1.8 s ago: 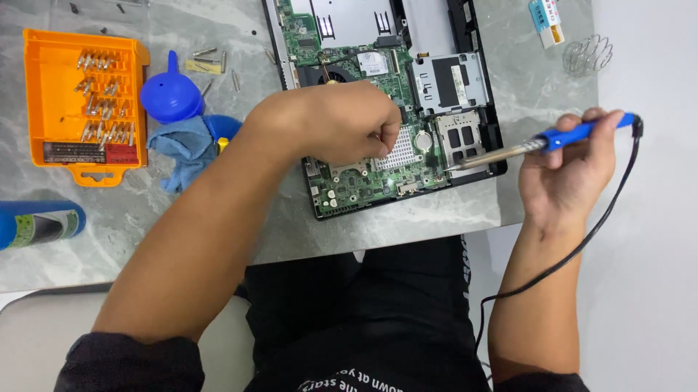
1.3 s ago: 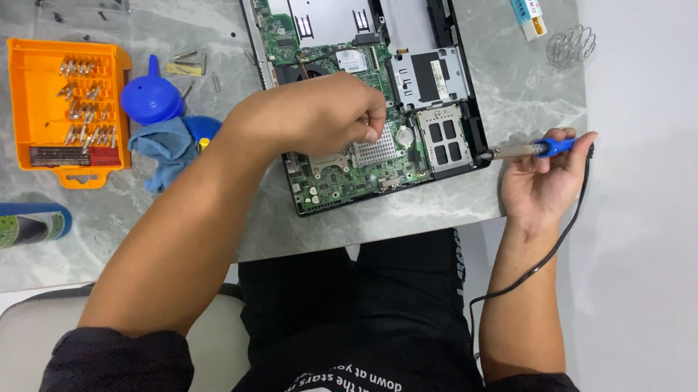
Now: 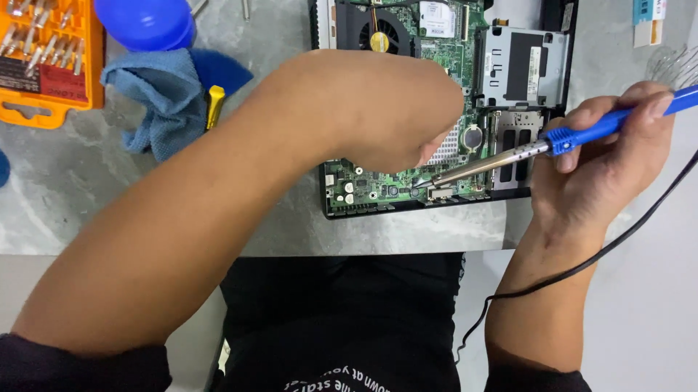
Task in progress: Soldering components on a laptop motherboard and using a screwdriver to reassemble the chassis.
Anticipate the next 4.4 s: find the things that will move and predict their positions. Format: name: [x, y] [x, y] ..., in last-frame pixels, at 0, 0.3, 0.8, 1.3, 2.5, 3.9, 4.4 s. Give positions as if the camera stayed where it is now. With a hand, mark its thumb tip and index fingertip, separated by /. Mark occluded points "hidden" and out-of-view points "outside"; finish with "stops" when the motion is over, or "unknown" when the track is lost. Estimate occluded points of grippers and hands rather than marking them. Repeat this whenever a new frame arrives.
right hand: [663, 103]/[621, 107] [661, 97]/[624, 96] [662, 88]/[627, 96] [660, 85]/[624, 96] [659, 83]/[626, 94] [663, 88]/[627, 95] [666, 88]/[628, 94]

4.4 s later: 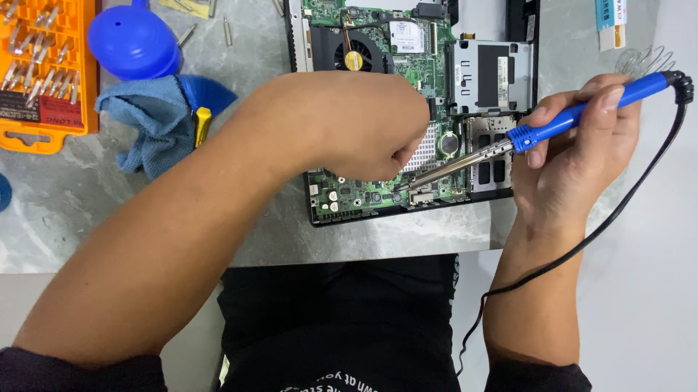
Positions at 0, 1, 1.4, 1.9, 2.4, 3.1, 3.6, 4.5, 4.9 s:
blue-handled soldering iron: [522, 138] [515, 135] [515, 135] [577, 139] [570, 145] [543, 149] stops
left hand: [367, 152]/[362, 156] [369, 153]/[363, 151] [367, 152]/[364, 149] [381, 153]/[361, 165] [397, 146]/[372, 147] stops
right hand: [614, 91]/[585, 97] [592, 86]/[569, 93] [586, 86]/[570, 93] [668, 108]/[634, 100] [657, 121]/[622, 116] [636, 119]/[609, 120] [630, 119]/[605, 121] [633, 120]/[605, 123] [637, 120]/[608, 122]

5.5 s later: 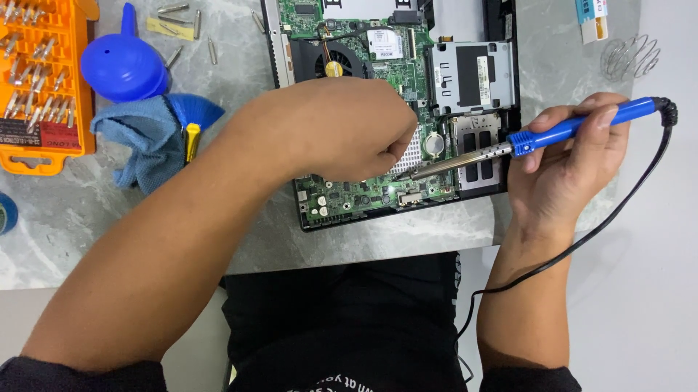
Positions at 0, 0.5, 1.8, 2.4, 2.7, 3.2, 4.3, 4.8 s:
right hand: [609, 112]/[585, 114] [608, 109]/[584, 114] [614, 113]/[586, 113] [610, 114]/[585, 112] [618, 111]/[589, 114] [627, 112]/[596, 112] [640, 122]/[602, 120] [624, 119]/[582, 127]

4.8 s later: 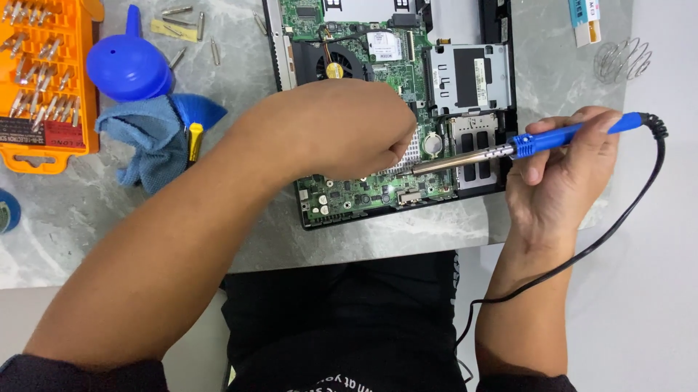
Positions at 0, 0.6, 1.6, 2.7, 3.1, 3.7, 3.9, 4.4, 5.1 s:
blue-handled soldering iron: [525, 146] [528, 159] [518, 157] [521, 165] [520, 168] [519, 174] stops
left hand: [377, 147]/[357, 153] [376, 150]/[360, 153] [365, 148]/[364, 151] [371, 141]/[359, 151] [368, 141]/[360, 150] [371, 141]/[359, 153] [373, 142]/[360, 151] [378, 149]/[363, 153] [360, 152]/[371, 151]
right hand: [617, 118]/[577, 127] [622, 130]/[589, 138] [610, 125]/[578, 134] [623, 131]/[606, 133] [624, 136]/[613, 136] [627, 146]/[614, 143] [628, 145]/[617, 144] [627, 146]/[620, 145] [632, 159]/[622, 149]

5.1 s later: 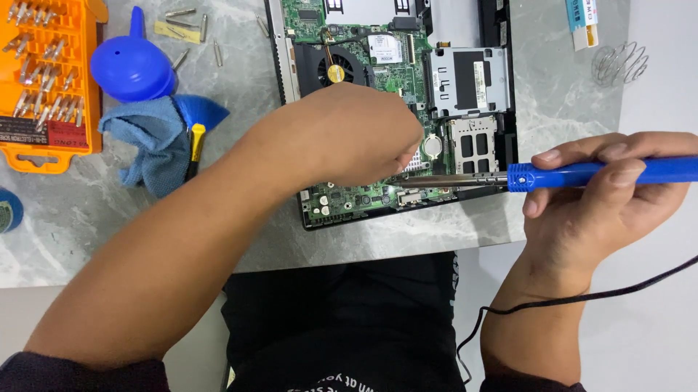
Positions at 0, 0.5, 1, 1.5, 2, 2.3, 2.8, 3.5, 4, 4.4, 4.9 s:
blue-handled soldering iron: [521, 177] [541, 180] [528, 183] [524, 179] [524, 180] [522, 179] [523, 179] [528, 180] stops
left hand: [361, 153]/[372, 152] [360, 145]/[362, 162] [358, 146]/[365, 158] [340, 144]/[367, 146] [342, 145]/[370, 143] [347, 145]/[371, 145] [353, 145]/[372, 158] [352, 143]/[375, 147] [355, 145]/[375, 147] [355, 146]/[374, 147] [362, 143]/[382, 167]
right hand: [630, 161]/[619, 151] [664, 161]/[636, 159] [635, 167]/[623, 159] [631, 166]/[617, 155] [630, 163]/[616, 157] [627, 164]/[615, 155] [625, 162]/[612, 156] [637, 166]/[620, 158] [629, 166]/[619, 158] [647, 169]/[622, 159] [642, 169]/[620, 160]

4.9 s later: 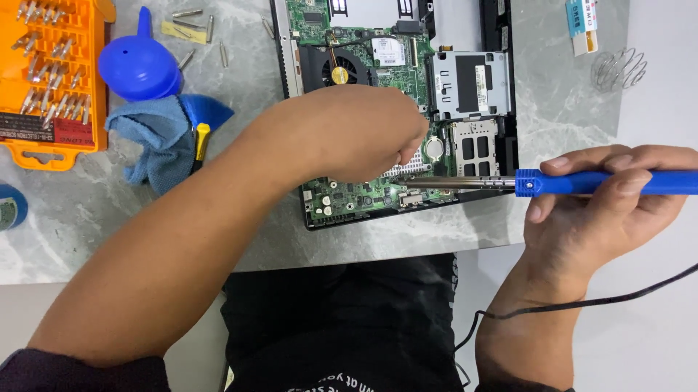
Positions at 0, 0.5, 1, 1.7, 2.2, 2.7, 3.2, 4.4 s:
left hand: [365, 144]/[384, 169] [362, 146]/[378, 167] [366, 145]/[388, 169] [362, 146]/[385, 170] [380, 144]/[384, 159] stops
right hand: [641, 173]/[620, 164] [635, 174]/[625, 164] [632, 173]/[620, 164] [639, 175]/[622, 166] [634, 170]/[622, 162] [627, 167]/[619, 159] [633, 168]/[620, 163] [623, 173]/[617, 168]

